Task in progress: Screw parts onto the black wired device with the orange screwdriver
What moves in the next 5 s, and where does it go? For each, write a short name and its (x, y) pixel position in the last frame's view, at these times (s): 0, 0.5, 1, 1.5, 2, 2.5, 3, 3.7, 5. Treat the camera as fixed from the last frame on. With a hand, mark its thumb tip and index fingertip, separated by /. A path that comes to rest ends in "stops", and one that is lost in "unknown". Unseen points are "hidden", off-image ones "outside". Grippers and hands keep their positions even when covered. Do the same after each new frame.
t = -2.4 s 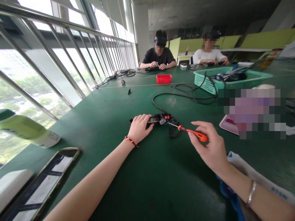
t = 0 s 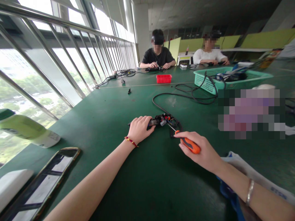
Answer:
orange and black screwdriver: (183, 140) (180, 142) (180, 144) (188, 132) (185, 133) (185, 133) (184, 133) (184, 132) (183, 137)
black wired device: (153, 122) (124, 114) (104, 114) (118, 111) (156, 122) (156, 121) (156, 121) (156, 121) (152, 121)
left hand: (154, 126)/(152, 119) (128, 116)/(123, 113) (105, 115)/(102, 111) (121, 113)/(119, 108) (155, 123)/(156, 116) (121, 119)/(125, 109) (124, 121)/(127, 123) (157, 131)/(160, 130) (154, 123)/(159, 121)
right hand: (180, 145)/(175, 139) (179, 150)/(173, 144) (179, 151)/(173, 146) (184, 139)/(180, 131) (182, 140)/(178, 131) (182, 141)/(177, 133) (181, 141)/(177, 133) (180, 138)/(177, 130) (179, 142)/(174, 137)

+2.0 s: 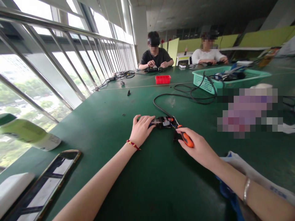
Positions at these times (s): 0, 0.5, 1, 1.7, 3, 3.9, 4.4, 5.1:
left hand: (154, 124)/(155, 117) (120, 121)/(125, 111) (123, 122)/(126, 124) (156, 132)/(160, 131) (153, 124)/(158, 122) (159, 128)/(162, 127) (161, 128)/(162, 128) (155, 129)/(152, 120)
right hand: (181, 141)/(177, 132) (181, 142)/(176, 133) (181, 142)/(176, 134) (179, 139)/(176, 131) (178, 143)/(173, 138) (177, 143)/(173, 138) (180, 139)/(176, 132) (188, 139)/(188, 135)

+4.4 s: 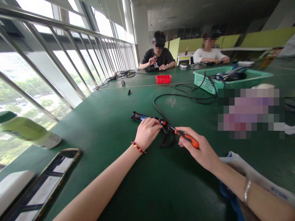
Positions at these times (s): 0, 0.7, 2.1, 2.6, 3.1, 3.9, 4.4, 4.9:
left hand: (161, 128)/(162, 128) (155, 128)/(152, 119) (156, 129)/(153, 121) (153, 128)/(155, 121) stops
right hand: (180, 139)/(176, 132) (188, 138)/(188, 134) (192, 137)/(187, 134) (190, 144)/(190, 136) (188, 143)/(187, 138) (189, 140)/(188, 132) stops

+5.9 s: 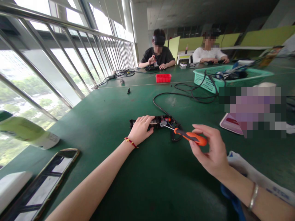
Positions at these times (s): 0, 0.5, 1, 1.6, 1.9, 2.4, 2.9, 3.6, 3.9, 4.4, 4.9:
orange and black screwdriver: (185, 134) (184, 134) (182, 135) (184, 138) (182, 139) (183, 136) (185, 133) (181, 122) (169, 114) (182, 126) (183, 128)
right hand: (191, 141)/(192, 127) (190, 141)/(193, 131) (189, 143)/(192, 133) (187, 144)/(187, 137) (186, 145)/(186, 138) (187, 143)/(188, 134) (189, 138)/(188, 129) (181, 124)/(179, 118) (165, 115)/(164, 111) (183, 126)/(183, 126) (186, 131)/(187, 121)

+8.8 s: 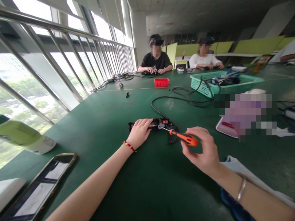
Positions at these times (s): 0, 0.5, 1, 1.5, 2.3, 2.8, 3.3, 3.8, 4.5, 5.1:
orange and black screwdriver: (179, 135) (179, 136) (179, 140) (181, 139) (180, 139) (179, 138) (186, 140) (186, 138) (185, 133) (184, 138)
right hand: (183, 143)/(186, 131) (184, 143)/(186, 133) (182, 144)/(182, 136) (183, 143)/(181, 137) (182, 143)/(182, 138) (183, 144)/(183, 136) (188, 139)/(184, 141) (189, 137)/(185, 138) (188, 138)/(190, 129) (185, 140)/(186, 134)

